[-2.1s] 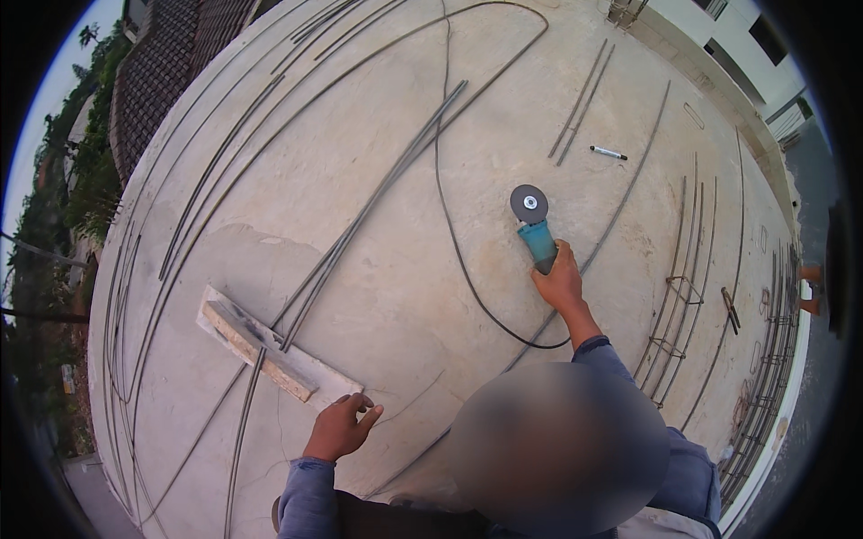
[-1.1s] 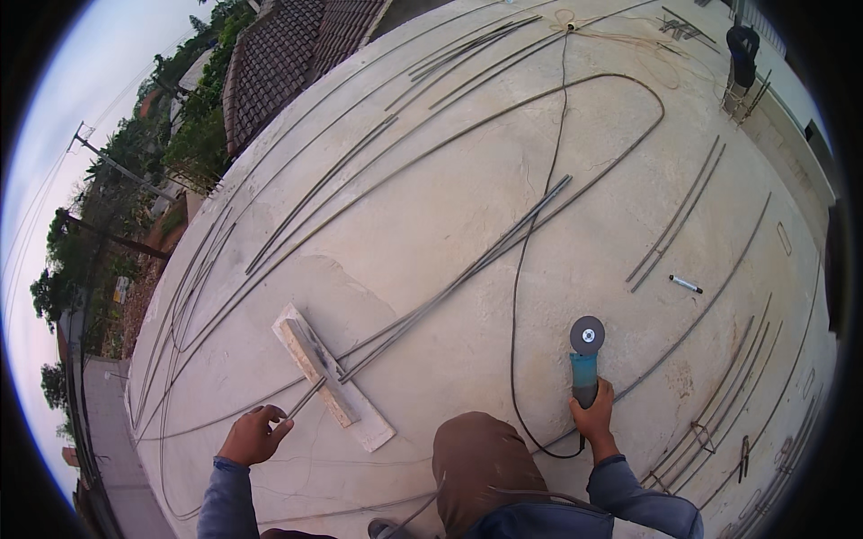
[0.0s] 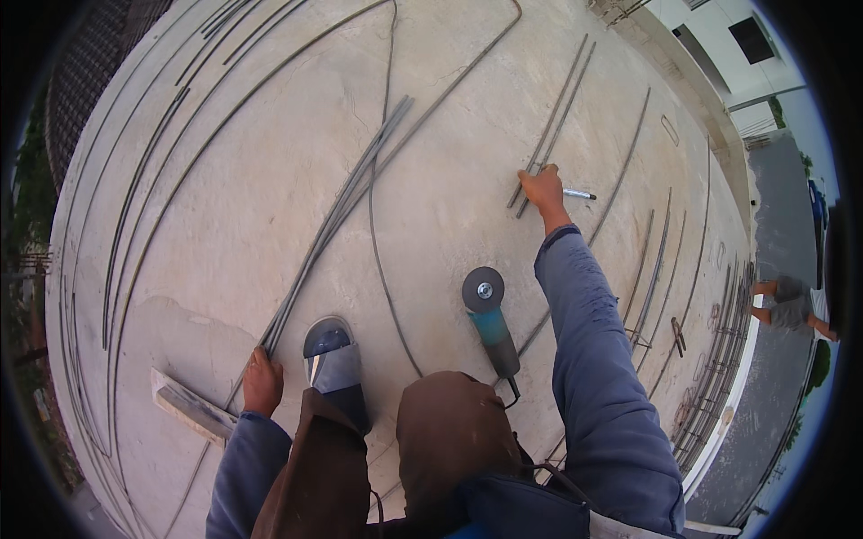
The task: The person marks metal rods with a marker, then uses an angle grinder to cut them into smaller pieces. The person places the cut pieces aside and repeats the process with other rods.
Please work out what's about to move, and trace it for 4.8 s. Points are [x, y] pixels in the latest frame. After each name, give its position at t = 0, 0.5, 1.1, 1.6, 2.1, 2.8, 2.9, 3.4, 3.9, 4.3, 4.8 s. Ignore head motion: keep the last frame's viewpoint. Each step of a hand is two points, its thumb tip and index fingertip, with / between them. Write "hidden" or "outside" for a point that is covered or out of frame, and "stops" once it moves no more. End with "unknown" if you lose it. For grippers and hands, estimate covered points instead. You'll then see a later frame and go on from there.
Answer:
pair of cut steel rods: [330, 222] [293, 246] [173, 283] [95, 289] [130, 39] outside [200, 3] [209, 3] stops
bunch of cut steel rods: [557, 121] [543, 126] [559, 90] outside outside outside outside [217, 11] [218, 15] [223, 14] [224, 25]
left hand: [270, 363]/[263, 355] [261, 383]/[255, 402] [213, 491]/[221, 514] [130, 506]/[142, 530] [45, 156]/[37, 184] [178, 13]/[169, 24] [178, 25]/[173, 34] [219, 27]/[217, 25] [230, 28]/[228, 28] [226, 14]/[216, 26] [159, 49]/[150, 60]
right hand: [525, 177]/[548, 173] [529, 158]/[527, 166] [543, 111]/[540, 121] [461, 95]/[463, 125] [304, 14]/[310, 35] [176, 40]/[168, 55] [159, 57]/[149, 71] [149, 81]/[137, 96] [152, 76]/[142, 94] [157, 76]/[147, 89] [159, 93]/[151, 102]

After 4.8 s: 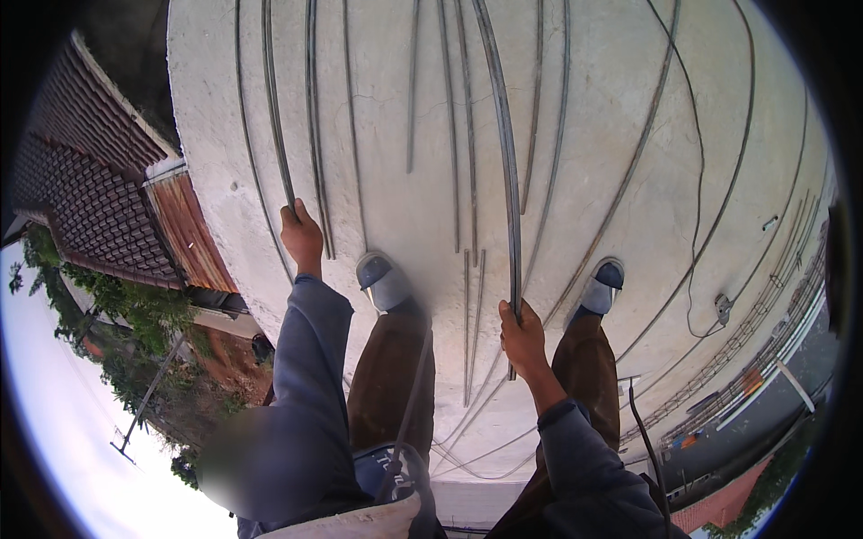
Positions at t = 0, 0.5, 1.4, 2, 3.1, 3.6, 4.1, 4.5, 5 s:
bunch of cut steel rods: [510, 175] [511, 174] [503, 158] [520, 171] [523, 187] [511, 149] [532, 145] [588, 205] [582, 244]
pair of cut steel rods: [449, 121] [449, 121] [450, 82] [459, 108] [292, 73] [292, 73] [292, 73] [292, 73] hidden
pair of cut steel rods: [469, 128] [469, 128] [469, 128] [469, 128] [469, 128] [492, 92] [508, 76] [473, 136] [280, 153]
left hand: [299, 197]/[298, 212] [412, 109]/[392, 98] [448, 148]/[435, 148] [460, 142]/[450, 145] [379, 171]/[359, 163] [526, 159]/[475, 130] [510, 146]/[486, 134] [475, 127]/[471, 151] [295, 177]/[290, 200]
right hand: [500, 304]/[504, 319] [511, 298]/[513, 317] [519, 298]/[520, 314] [521, 295]/[523, 311] [519, 294]/[520, 309] [532, 302]/[533, 320] [549, 309]/[546, 327] [586, 291]/[584, 311] [567, 282]/[566, 307]

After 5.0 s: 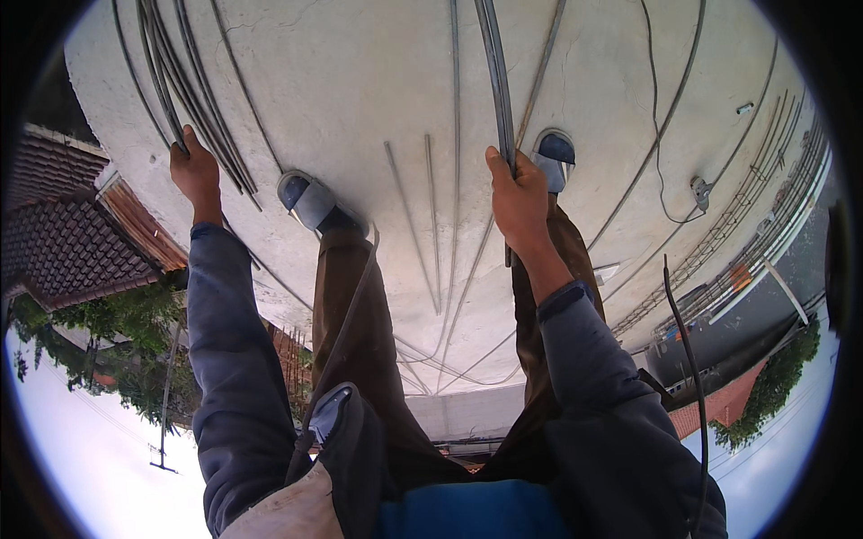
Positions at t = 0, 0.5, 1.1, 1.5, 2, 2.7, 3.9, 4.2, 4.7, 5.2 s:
bunch of cut steel rods: [502, 108] [494, 84] [488, 35] [493, 50] [501, 40] [469, 2] [379, 39] [247, 70] [203, 53] [203, 53]
pair of cut steel rods: [167, 108] [194, 88] [194, 88] [194, 88] [194, 88] hidden hidden hidden hidden hidden
pair of cut steel rods: [422, 225] [422, 225] [420, 169] [426, 170] [405, 188] [103, 165] [178, 24] hidden hidden hidden
single straight steel rod: hidden hidden hidden hidden hidden hidden hidden hidden [350, 81] [445, 116]
left hand: [191, 124]/[196, 147] [278, 132]/[259, 134] [429, 169]/[411, 161] [431, 176]/[419, 173] [409, 178]/[405, 186] [63, 408]/[66, 404] [356, 109]/[389, 105] [266, 111]/[291, 121] [212, 147]/[194, 144] [248, 240]/[251, 233]
right hand: [491, 152]/[497, 182] [482, 149]/[485, 173] [485, 154]/[491, 171] [484, 161]/[492, 176] [496, 154]/[503, 172] [476, 144]/[485, 161] [430, 199]/[423, 223] [357, 206]/[357, 218] [386, 188]/[394, 213] [432, 269]/[423, 281]

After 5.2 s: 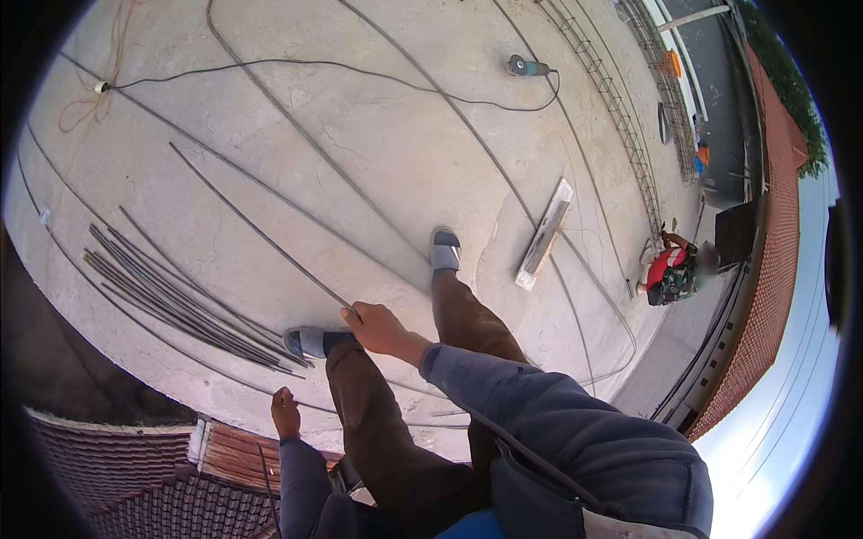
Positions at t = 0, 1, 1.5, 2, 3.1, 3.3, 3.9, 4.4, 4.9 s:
white marker pen: outside outside outside outside [613, 192] [628, 214] [652, 208] [654, 209] [648, 201]
single straight steel rod: [276, 243] [420, 56] [231, 52] [508, 258] [605, 250] [623, 251] [627, 237] [625, 224] [642, 266]
left hand: [284, 387]/[287, 385] [369, 6]/[410, 40] [297, 83]/[322, 113] [542, 267]/[553, 278] [641, 228]/[634, 222] [649, 232]/[640, 224] [649, 223]/[644, 213] [650, 223]/[649, 213] [654, 253]/[656, 239]
right hand: [344, 310]/[360, 323] [579, 170]/[577, 167] [508, 44]/[505, 42] outside [613, 190]/[598, 183] [631, 214]/[612, 206] [657, 204]/[653, 200] [658, 209]/[648, 205] [644, 203]/[638, 205]

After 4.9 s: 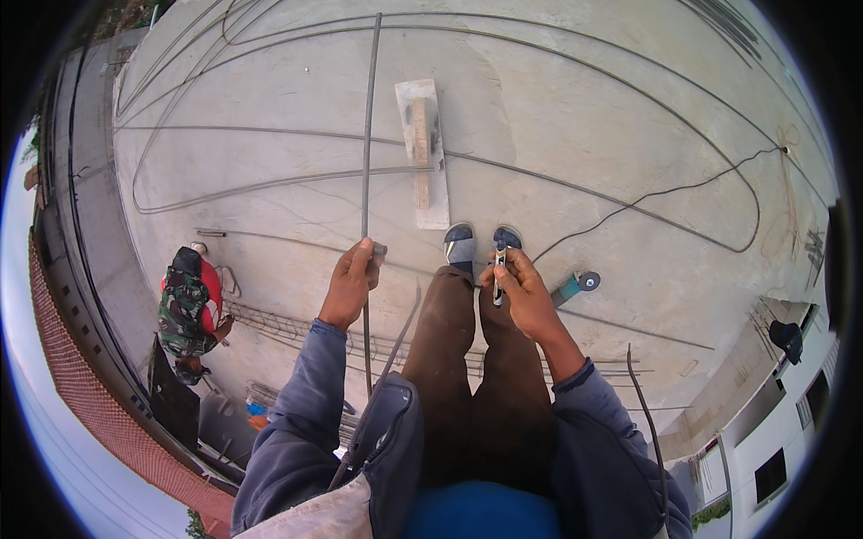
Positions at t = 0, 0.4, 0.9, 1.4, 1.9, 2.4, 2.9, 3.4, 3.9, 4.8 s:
white marker pen: [499, 274] [403, 238] [308, 243] [219, 209] [234, 199] [261, 187] [349, 178] [324, 103] [401, 160] [487, 144]
wooden plastering float: [422, 152] [422, 152] [422, 152] [422, 152] [422, 152] [422, 152] [422, 152] [422, 152] [415, 145] [517, 157]
single straight steel rod: [365, 202] [374, 181] [347, 204] [276, 186] [305, 205] [305, 210] [239, 211] [234, 213] [217, 194] [274, 22]
pair of long bent steel rods: [276, 182] [276, 182] [276, 182] [276, 182] [276, 182] [276, 182] [269, 188] [248, 147] [288, 123] [288, 123]
left hand: [366, 239]/[381, 261] [345, 244]/[364, 263] [286, 256]/[299, 265] [221, 243]/[227, 247] [238, 237]/[239, 237] [246, 226]/[250, 221] [222, 235]/[223, 231] [218, 228]/[221, 229] [204, 213]/[202, 211] [239, 38]/[228, 46]
right hand: [495, 266]/[490, 257] [413, 239]/[415, 228] [318, 241]/[322, 236] [223, 206]/[230, 201] [236, 197]/[243, 196] [265, 185]/[267, 182] [349, 184]/[355, 180] [324, 109]/[332, 104] [396, 167]/[410, 166] [498, 150]/[506, 137]

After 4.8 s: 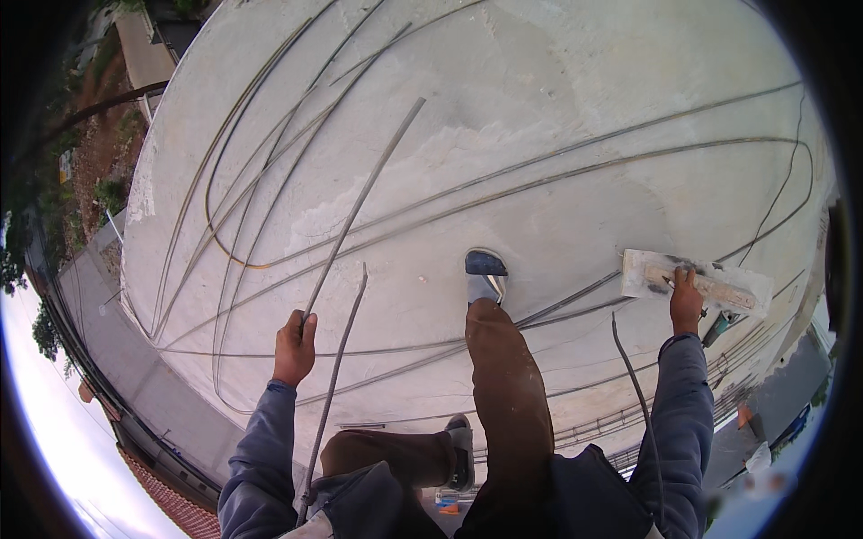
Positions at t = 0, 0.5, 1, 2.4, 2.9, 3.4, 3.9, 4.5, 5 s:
white marker pen: [670, 280] [589, 138] [375, 200] [436, 124] [456, 97] [605, 310] [459, 357] [469, 356] [486, 369]
wooden plastering float: [699, 284] [577, 123] [554, 99] stops
single straight steel rod: [337, 249] [363, 228] [370, 208] [424, 216] stops
pair of long bent steel rods: [452, 352] [452, 352] [452, 352] [452, 352] [452, 352] [452, 352] [507, 347] [547, 347] [571, 351]
pair of long steel rods: [283, 155] [283, 155] [283, 155] [358, 147] [333, 118] [323, 91] [352, 64] [400, 26] [438, 33]
left hand: [315, 315]/[307, 331] [340, 247]/[336, 245] [333, 217]/[332, 215] [299, 224]/[296, 223] [277, 217]/[273, 215] [277, 195]/[272, 192] [345, 136]/[331, 126] [346, 125]/[328, 119] [394, 95]/[377, 109]
right hand: [684, 286]/[683, 266] [608, 142]/[586, 115] [373, 198]/[374, 191] [435, 131]/[439, 102] [442, 86]/[440, 84] [597, 297]/[598, 300] [458, 349]/[455, 355] [464, 357]/[472, 359] [483, 367]/[489, 377]

